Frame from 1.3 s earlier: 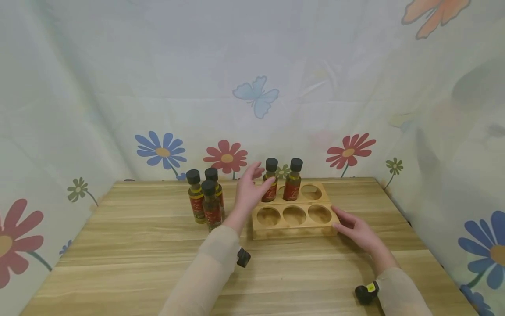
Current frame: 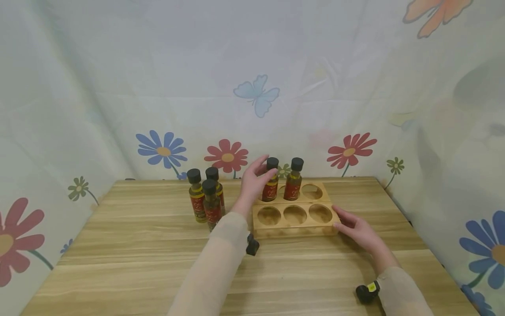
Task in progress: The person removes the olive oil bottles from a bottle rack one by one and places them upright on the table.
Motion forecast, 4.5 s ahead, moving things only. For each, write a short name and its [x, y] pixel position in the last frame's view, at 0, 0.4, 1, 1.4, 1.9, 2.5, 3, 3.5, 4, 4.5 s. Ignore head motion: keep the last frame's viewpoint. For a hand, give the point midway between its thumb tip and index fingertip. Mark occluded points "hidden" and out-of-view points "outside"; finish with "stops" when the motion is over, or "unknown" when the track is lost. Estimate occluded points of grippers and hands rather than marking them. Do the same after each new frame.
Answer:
olive oil bottle with black cap and red label: [271, 181] [270, 181] [269, 180] [271, 176] [269, 177] [262, 185] [254, 191] [233, 201] [211, 210] [193, 219]
left hand: [267, 161] [267, 162] [264, 160] [267, 154] [263, 154] [256, 159] [247, 165] [226, 175] [202, 187] [183, 194]

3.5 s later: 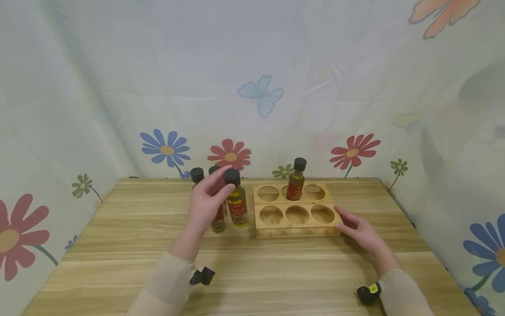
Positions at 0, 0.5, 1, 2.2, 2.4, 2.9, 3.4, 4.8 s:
olive oil bottle with black cap and red label: [236, 200] [214, 210] [196, 217] [196, 210] stops
left hand: [229, 175] [205, 187] [186, 193] [187, 186] [188, 186] [189, 185] [181, 180] [215, 187]

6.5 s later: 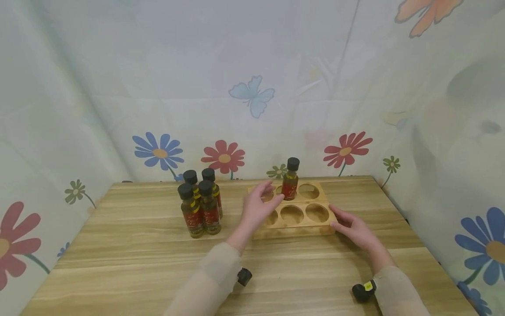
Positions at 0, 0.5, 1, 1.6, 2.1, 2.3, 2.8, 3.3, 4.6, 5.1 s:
olive oil bottle with black cap and red label: [290, 180] [290, 180] [290, 180] [290, 180] [288, 181] [287, 182] [283, 177] [276, 176] [256, 194] [241, 204]
left hand: [273, 186] [280, 174] [283, 164] [289, 164] [284, 165] [282, 165] [275, 158] [269, 157] [249, 171] [232, 180]

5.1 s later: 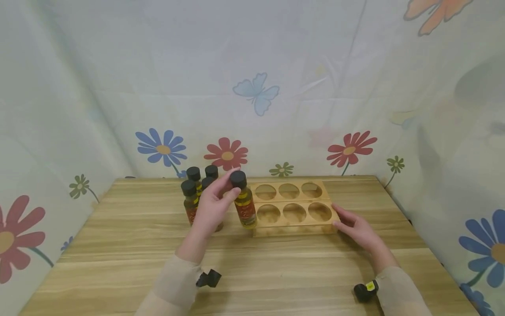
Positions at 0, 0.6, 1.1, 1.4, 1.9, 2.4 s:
olive oil bottle with black cap and red label: [244, 202] [225, 214] [212, 220] [208, 221] [205, 223] [203, 224]
left hand: [236, 178] [218, 189] [206, 194] [202, 196] [200, 199] [198, 200]

